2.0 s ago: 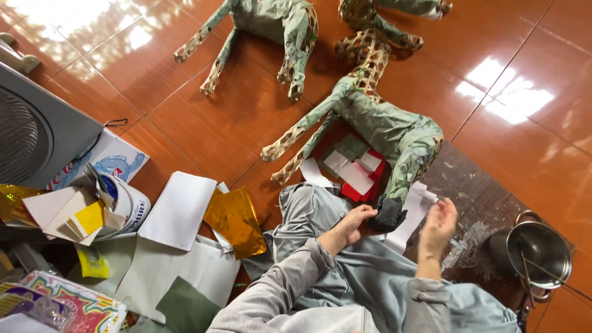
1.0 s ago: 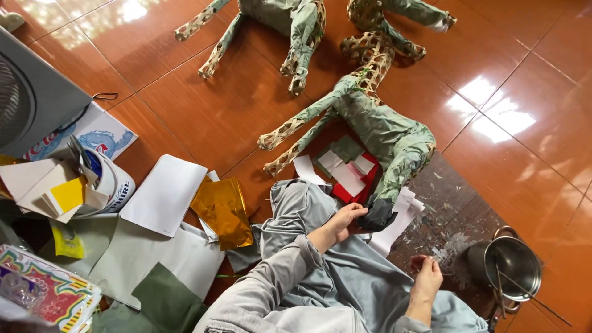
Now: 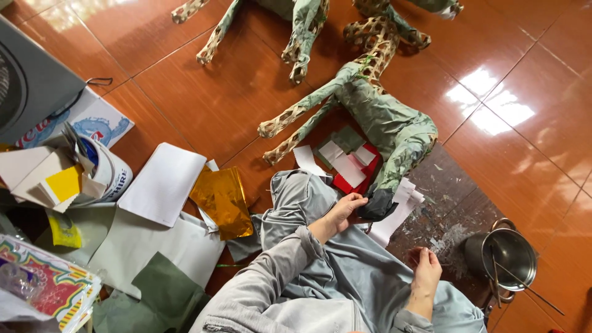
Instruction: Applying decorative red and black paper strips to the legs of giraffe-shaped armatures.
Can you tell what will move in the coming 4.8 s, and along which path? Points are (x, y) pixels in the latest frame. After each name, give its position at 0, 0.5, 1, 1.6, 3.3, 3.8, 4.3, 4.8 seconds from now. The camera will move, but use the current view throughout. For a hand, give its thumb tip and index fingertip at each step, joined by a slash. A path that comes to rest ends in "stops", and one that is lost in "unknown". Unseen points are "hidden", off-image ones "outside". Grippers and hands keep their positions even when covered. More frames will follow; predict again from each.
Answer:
black paper sheet: hidden hidden outside outside hidden (482, 260) (407, 246) (407, 245)
long red paper strip with white back: hidden hidden hidden hidden hidden (414, 265) (368, 275) (367, 278)
left hand: (366, 199)/(364, 199) (363, 204)/(359, 204) (347, 188)/(354, 191) (353, 172)/(361, 173) (336, 173)/(338, 167) (388, 249)/(390, 260) (385, 230)/(394, 239) (389, 262)/(398, 246)
right hand: (426, 247)/(418, 247) (443, 281)/(435, 280) outside outside unknown

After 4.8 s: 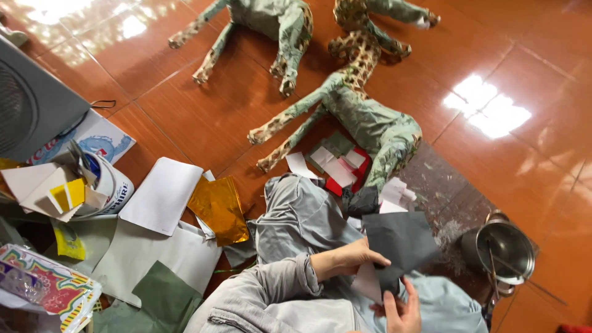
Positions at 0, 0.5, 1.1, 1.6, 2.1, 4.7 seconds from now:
black paper sheet: (400, 243) outside outside stops
long red paper strip with white back: (367, 282) (391, 273) (400, 286) (402, 286) (400, 265) outside
left hand: (388, 264)/(396, 247) (391, 281)/(403, 273) (391, 289)/(398, 293) (388, 294)/(397, 294) (387, 279)/(390, 246) (407, 310)/(423, 308)
right hand: (389, 293)/(404, 278) outside (459, 320)/(475, 310) (440, 291)/(454, 282) (444, 308)/(451, 307) unknown

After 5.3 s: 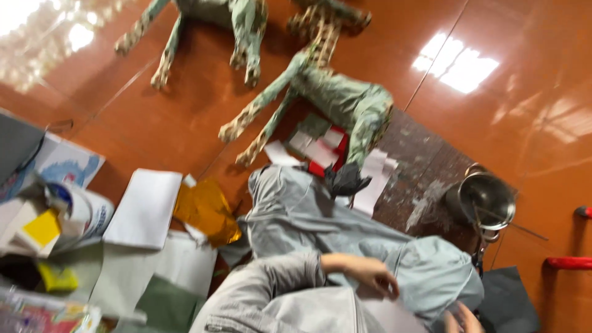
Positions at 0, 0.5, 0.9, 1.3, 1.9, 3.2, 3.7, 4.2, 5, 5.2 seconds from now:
green paper-covered bamboo giraffe armature with black hoof: (340, 97) (340, 97) (340, 97) (340, 97) (340, 97) (382, 123) (377, 125) (385, 131) (369, 132) (375, 134)
long red paper strip with white back: (393, 316) (388, 309) (394, 321) (389, 301) (529, 260) (460, 243) (440, 244) (431, 242) (439, 231) (442, 235)
left hand: (386, 300)/(396, 299) (378, 286)/(387, 283) (369, 285)/(384, 277) (372, 284)/(377, 283) (367, 264)/(371, 263) (354, 213)/(352, 204) (339, 195)/(354, 195) (353, 193)/(354, 194) (357, 200)/(355, 196) (359, 205)/(359, 200)
right hand: (436, 308)/(443, 294) (396, 311)/(398, 314) (425, 306)/(423, 301) (398, 300)/(400, 295) (549, 247)/(556, 252) (382, 206)/(379, 191) (368, 203)/(362, 190) (384, 227)/(376, 231) (405, 210)/(406, 210) (405, 211)/(407, 211)

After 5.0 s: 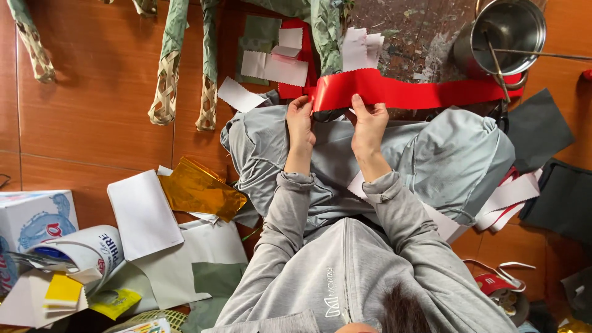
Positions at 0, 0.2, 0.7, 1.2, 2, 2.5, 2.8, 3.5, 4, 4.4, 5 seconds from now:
long red paper strip with white back: (407, 93) (412, 97) (416, 99) (416, 104) (417, 93) (416, 96) (415, 96) (415, 93) (396, 103) (306, 94) (392, 78)
left hand: (310, 99)/(306, 95) (314, 103)/(312, 98) (319, 92)/(332, 93) (329, 97)/(333, 93) (335, 102)/(339, 100) (336, 103)/(337, 98) (336, 103)/(339, 101) (315, 89)/(339, 91) (313, 96)/(334, 98) (282, 84)/(244, 70) (365, 95)/(356, 57)
right hand: (358, 95)/(360, 93) (359, 95)/(361, 93) (356, 96)/(356, 94) (354, 113)/(359, 101) (349, 98)/(348, 97) (369, 103)/(368, 97) (365, 103)/(364, 101) (333, 89)/(361, 69) (330, 91)/(326, 88) (337, 89)/(329, 87) (351, 91)/(352, 87)

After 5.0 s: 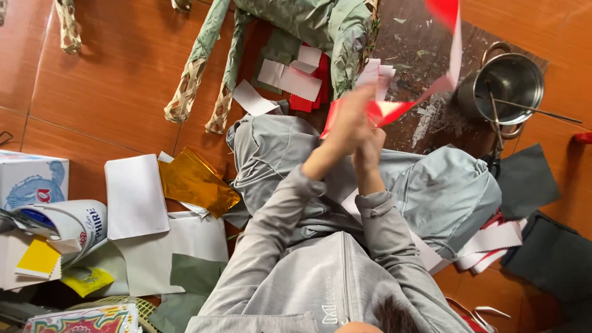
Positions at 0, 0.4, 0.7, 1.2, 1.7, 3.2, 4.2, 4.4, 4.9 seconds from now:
green paper-covered bamboo giraffe armature with black hoof: (301, 19) (296, 18) (301, 19) (299, 20) (306, 11) (295, 21) (314, 3) (305, 3) outside
long red paper strip with white back: (402, 109) (395, 115) (375, 119) (371, 128) (328, 112) (336, 120) (343, 114) (363, 91) (351, 97)
left hand: (376, 121)/(373, 86) (353, 126)/(352, 114) (352, 128)/(350, 115) (351, 127)/(346, 110) (311, 101)/(275, 81) (347, 121)/(331, 103) (363, 56)/(355, 22) (383, 86)/(382, 41) (356, 101)/(339, 78)
right hand: (362, 115)/(364, 111) (366, 117)/(364, 113) (376, 128)/(365, 135) (341, 100)/(334, 103) (346, 100)/(333, 94) (335, 97)/(332, 98) (344, 100)/(363, 81) (366, 95)/(362, 86) (373, 95)/(368, 98)

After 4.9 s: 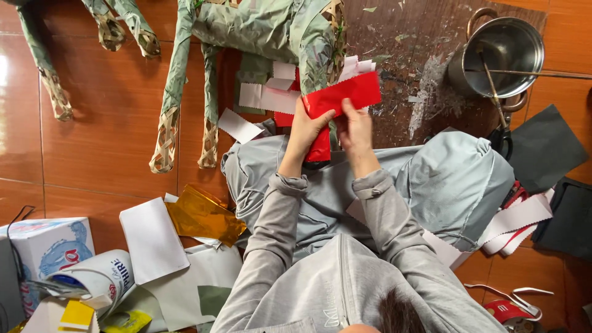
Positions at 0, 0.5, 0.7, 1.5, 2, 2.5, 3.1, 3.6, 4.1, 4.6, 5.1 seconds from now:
green paper-covered bamboo giraffe armature with black hoof: (259, 26) (253, 27) (251, 29) (250, 30) (258, 27) (259, 19) (260, 19) (257, 33) (250, 35) stops
long red paper strip with white back: (328, 106) (330, 112) (329, 111) (323, 126) (324, 127) (320, 127) (320, 127) (323, 128) (321, 122) stops
wooden glue stick applicator: (493, 89) (493, 89) (493, 89) (493, 89) (493, 89) (493, 89) (499, 90) (385, 106) (298, 135) (306, 131) (399, 61)
left hand: (333, 111)/(313, 91) (326, 106)/(324, 102) (328, 107)/(334, 106) (333, 110)/(334, 114) (299, 100)/(308, 96) (296, 96)/(308, 96) (292, 96)/(303, 94) (294, 96)/(300, 81) (268, 97)/(290, 82) (267, 98)/(294, 80) (270, 97)/(297, 78)
right hand: (351, 99)/(347, 103) (375, 95)/(376, 96) (376, 94)/(379, 98) (322, 71)/(322, 73) (330, 70)/(317, 72) (347, 105)/(361, 80) (503, 104)/(500, 98) (410, 139)/(406, 127) (341, 157)/(333, 143) (346, 157)/(338, 136) (419, 112)/(416, 92)

